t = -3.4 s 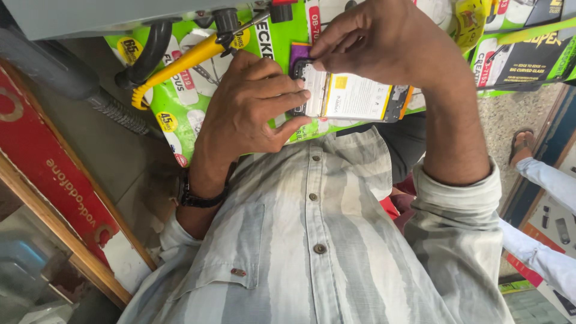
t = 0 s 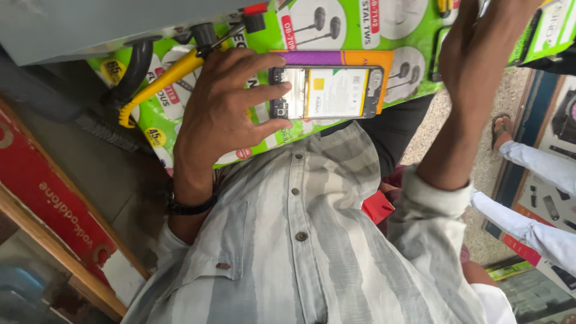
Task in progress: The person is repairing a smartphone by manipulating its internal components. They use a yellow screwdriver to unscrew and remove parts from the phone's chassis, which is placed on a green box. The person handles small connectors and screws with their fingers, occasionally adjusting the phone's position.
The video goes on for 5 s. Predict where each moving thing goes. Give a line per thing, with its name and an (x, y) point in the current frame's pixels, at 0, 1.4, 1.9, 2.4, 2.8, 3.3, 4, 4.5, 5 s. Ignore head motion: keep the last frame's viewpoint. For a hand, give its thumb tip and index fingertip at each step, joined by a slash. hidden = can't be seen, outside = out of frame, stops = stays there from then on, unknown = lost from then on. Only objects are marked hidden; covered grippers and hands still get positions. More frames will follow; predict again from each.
opened smartphone: (326, 93) (319, 92) (323, 92) (322, 93) (321, 93) (319, 92) (309, 92) stops
yellow screwdriver: hidden hidden hidden hidden (489, 10) (390, 55) (360, 57) stops
right hand: (432, 24)/(437, 20) (326, 58)/(324, 45) unknown

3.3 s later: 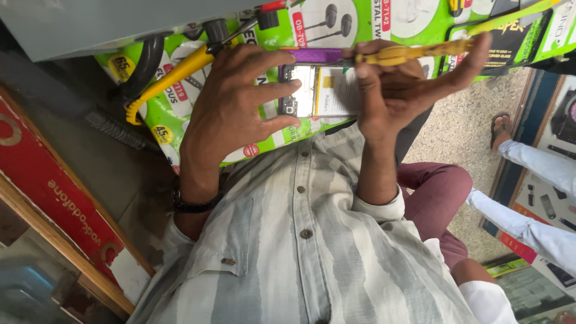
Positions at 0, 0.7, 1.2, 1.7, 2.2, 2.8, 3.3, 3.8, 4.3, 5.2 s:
yellow screwdriver: (405, 55) (375, 56) (377, 55) (375, 54) (343, 76) (340, 71) (340, 75) (351, 69) (351, 65) (351, 64)
right hand: (367, 58)/(484, 47) (338, 68)/(429, 45) (343, 67)/(435, 48) (341, 65)/(430, 45) (335, 83)/(368, 68) (338, 76)/(365, 67) (341, 83)/(367, 73) (360, 79)/(390, 63) (352, 68)/(393, 62) (344, 68)/(383, 57)

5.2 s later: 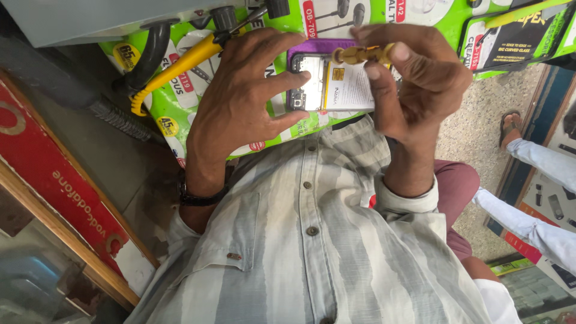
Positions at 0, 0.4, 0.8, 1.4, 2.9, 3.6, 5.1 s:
opened smartphone: (342, 84) (342, 83) (342, 83) (342, 83) (328, 99) (367, 75) (367, 75)
yellow screwdriver: (364, 55) (361, 60) (361, 60) (366, 57) (359, 52) (386, 92) (362, 99)
left hand: (302, 117)/(301, 80) (300, 116)/(302, 79) (301, 118)/(303, 80) (301, 117)/(302, 80) (301, 85)/(298, 74) (269, 70)/(269, 60) (269, 77)/(273, 67)
right hand: (356, 59)/(399, 47) (357, 64)/(392, 49) (346, 75)/(389, 57) (358, 61)/(395, 39) (331, 52)/(413, 30) (355, 83)/(457, 101) (331, 82)/(419, 104)

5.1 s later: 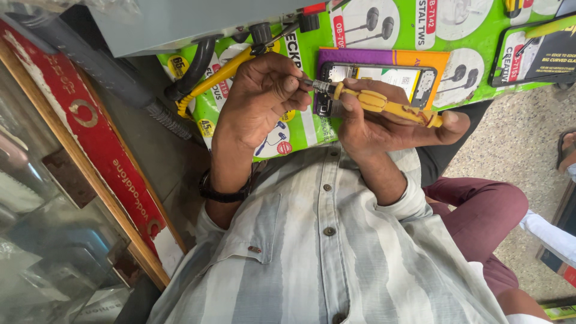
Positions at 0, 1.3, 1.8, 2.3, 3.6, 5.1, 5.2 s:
opened smartphone: (378, 79) (348, 90) (346, 90) (350, 93) (364, 80) stops
yellow screwdriver: (376, 103) (410, 74) (400, 72) (369, 91) (372, 90) stops
left hand: (291, 82)/(295, 73) (325, 123)/(327, 53) (325, 124)/(327, 58) (324, 122)/(324, 60) (325, 121)/(329, 56) stops
right hand: (347, 87)/(431, 107) (378, 71)/(474, 62) (369, 73)/(450, 61) (365, 101)/(399, 91) (377, 101)/(404, 95) (367, 104)/(398, 96) (365, 106)/(396, 97)

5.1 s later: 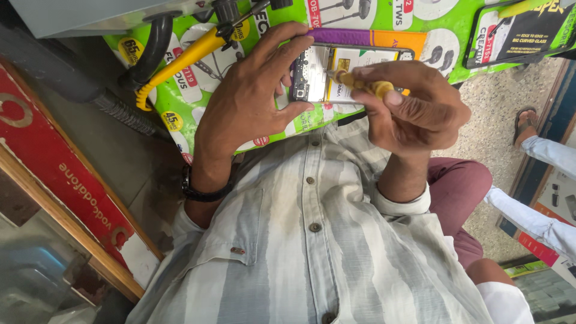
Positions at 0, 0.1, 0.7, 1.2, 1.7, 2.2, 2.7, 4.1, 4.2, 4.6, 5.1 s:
opened smartphone: (348, 69) (348, 69) (352, 68) (351, 69) (337, 73) (327, 82) (334, 83) (346, 69) stops
yellow screwdriver: (360, 84) (362, 84) (337, 105) (360, 97) (385, 61) (364, 54) (367, 47) (394, 50) (397, 53) (382, 76) (377, 74)
left hand: (306, 112)/(309, 43) (306, 112)/(309, 43) (306, 108)/(310, 41) (307, 110)/(310, 42) (321, 102)/(312, 46) (316, 95)/(309, 57) (314, 87)/(311, 65) (284, 71)/(285, 59) (282, 72)/(284, 59) (281, 66)/(285, 55) (281, 68)/(285, 57)
right hand: (354, 96)/(389, 89) (351, 98)/(387, 90) (315, 104)/(333, 109) (321, 97)/(380, 104) (344, 65)/(426, 42) (339, 64)/(421, 31) (358, 61)/(431, 15) (377, 59)/(453, 35) (384, 58)/(460, 40) (364, 81)/(449, 70) (354, 78)/(443, 72)

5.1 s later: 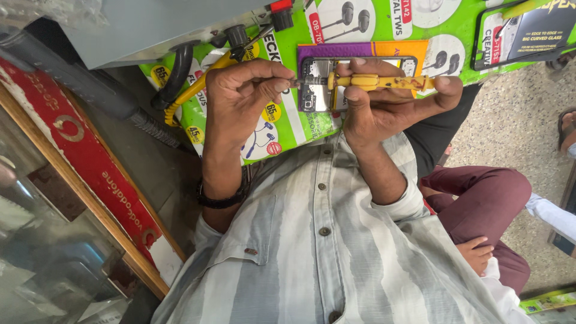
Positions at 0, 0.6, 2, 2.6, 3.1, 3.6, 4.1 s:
opened smartphone: (345, 76) (345, 76) (341, 90) (338, 90) (332, 85) (332, 87) (336, 84)
yellow screwdriver: (371, 82) (368, 84) (334, 79) (319, 75) (327, 76) (330, 72) (333, 77)
left hand: (285, 82)/(288, 73) (286, 81)/(286, 69) (308, 123)/(302, 60) stops
right hand: (350, 87)/(433, 77) (348, 87)/(430, 81) (330, 91)/(354, 81) (321, 80)/(325, 72) (319, 82)/(344, 61) (320, 89)/(344, 59) (326, 87)/(348, 65)

